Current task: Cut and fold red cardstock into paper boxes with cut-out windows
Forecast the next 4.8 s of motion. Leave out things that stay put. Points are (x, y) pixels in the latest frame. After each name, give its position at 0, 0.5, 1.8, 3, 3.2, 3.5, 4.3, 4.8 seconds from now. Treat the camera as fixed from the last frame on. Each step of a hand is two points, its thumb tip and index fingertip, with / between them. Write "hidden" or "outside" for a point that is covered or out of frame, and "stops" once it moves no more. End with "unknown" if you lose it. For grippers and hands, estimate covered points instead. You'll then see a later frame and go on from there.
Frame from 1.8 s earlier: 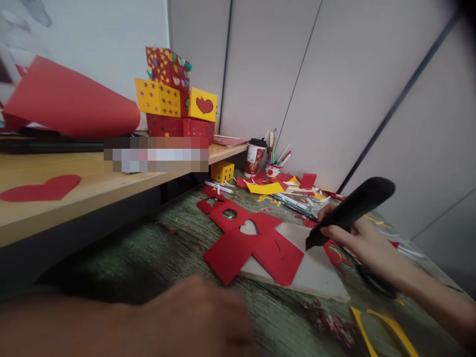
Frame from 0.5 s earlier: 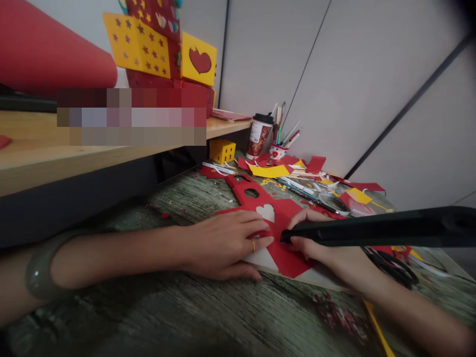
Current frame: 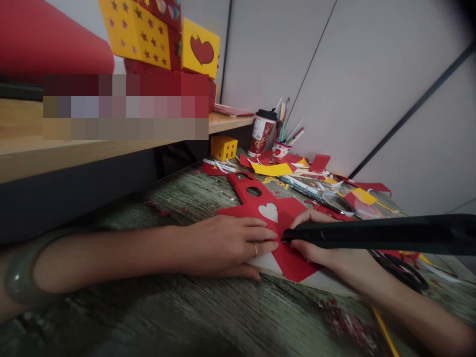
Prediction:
dark green utility knife: (378, 234) (371, 259) (369, 259) (374, 261) (374, 257) (378, 258) (384, 259) (390, 236)
left hand: (263, 281)/(281, 247) (261, 282)/(281, 247) (259, 278)/(276, 244) (260, 279)/(277, 245) (260, 279)/(278, 246) (259, 277)/(278, 245) (258, 277)/(281, 247) (258, 271)/(279, 244)
right hand: (292, 238)/(294, 234) (290, 245)/(295, 240) (297, 247)/(299, 244) (302, 253)/(301, 246) (301, 253)/(300, 246) (303, 255)/(303, 250) (307, 260)/(310, 253) (311, 250)/(312, 241)

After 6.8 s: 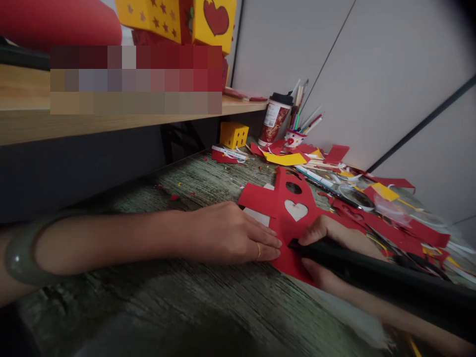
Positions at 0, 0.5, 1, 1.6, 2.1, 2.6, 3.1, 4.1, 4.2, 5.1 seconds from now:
red cardstock box template with cut-out windows: (290, 225) (290, 226) (291, 227) (306, 186) (341, 132) (342, 186) (348, 175) (370, 183) (374, 182) (382, 189)
left hand: (269, 257)/(279, 259) (269, 257)/(285, 266) (267, 258)/(280, 265) (274, 192)/(279, 191) (354, 196)/(346, 194) (375, 185)/(377, 173) (361, 179)/(359, 168) (375, 180)/(370, 172) (380, 181)/(378, 170) (379, 162)/(407, 164)

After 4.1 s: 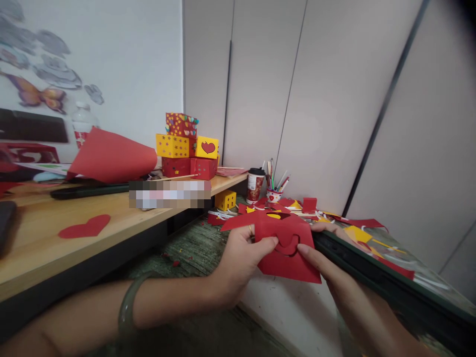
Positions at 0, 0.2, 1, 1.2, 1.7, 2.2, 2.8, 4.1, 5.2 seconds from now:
red cardstock box template with cut-out windows: (281, 239) (282, 239) (285, 242) (285, 243) (286, 242) (274, 277) (262, 317) (257, 331) (256, 334)
dark green utility knife: hidden hidden (390, 286) (392, 291) (391, 293) (360, 263) (354, 248) (323, 295) (330, 288)
left hand: (280, 238)/(282, 233) (281, 238)/(285, 231) (275, 230)/(288, 229) stops

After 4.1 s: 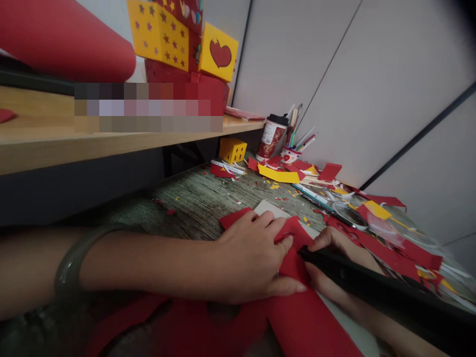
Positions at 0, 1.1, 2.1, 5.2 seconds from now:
red cardstock box template with cut-out windows: (271, 302) (270, 304) (269, 302) (304, 255)
dark green utility knife: (387, 292) (390, 280) (402, 267) (424, 271)
left hand: (309, 291)/(292, 241) (306, 290)/(288, 245) (300, 290)/(292, 244) (271, 272)/(309, 284)
right hand: (318, 255)/(304, 240) (315, 265)/(315, 257) (318, 260)/(317, 256) (350, 219)/(342, 210)

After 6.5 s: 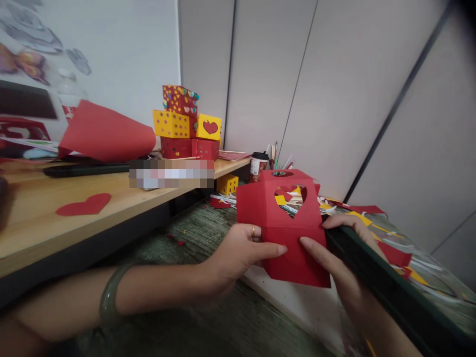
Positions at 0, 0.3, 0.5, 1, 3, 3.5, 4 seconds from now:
red cardstock box template with cut-out windows: (286, 224) (285, 227) (288, 227) (285, 226) (282, 193) (307, 194) (318, 203)
dark green utility knife: (390, 293) (393, 289) (394, 287) (372, 284) (296, 280) stops
small curved red cardstock cut-out: hidden (294, 252) (296, 256) (283, 344) stops
left hand: (291, 251)/(293, 243) (295, 259)/(298, 251) (297, 263)/(299, 251) (287, 262)/(292, 244) (289, 183)/(281, 162) (298, 182)/(290, 160) (311, 191)/(285, 159)

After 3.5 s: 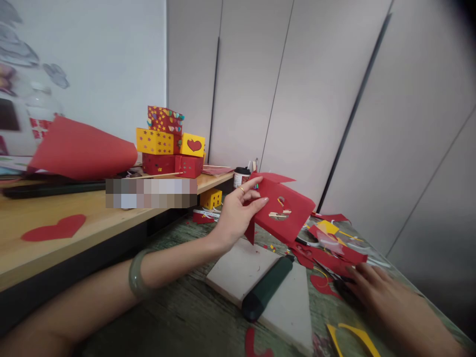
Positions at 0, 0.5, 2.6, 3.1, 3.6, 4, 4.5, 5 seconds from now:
red cardstock box template with cut-out windows: (277, 208) (285, 216) (277, 213) (291, 237) (293, 235) (294, 237) stops
left hand: (268, 198)/(263, 179) (278, 206)/(259, 178) (285, 226)/(286, 209) (290, 231)/(285, 216) (292, 231)/(277, 223) (292, 232)/(277, 227) (294, 233)/(275, 230) (293, 235)/(273, 231)

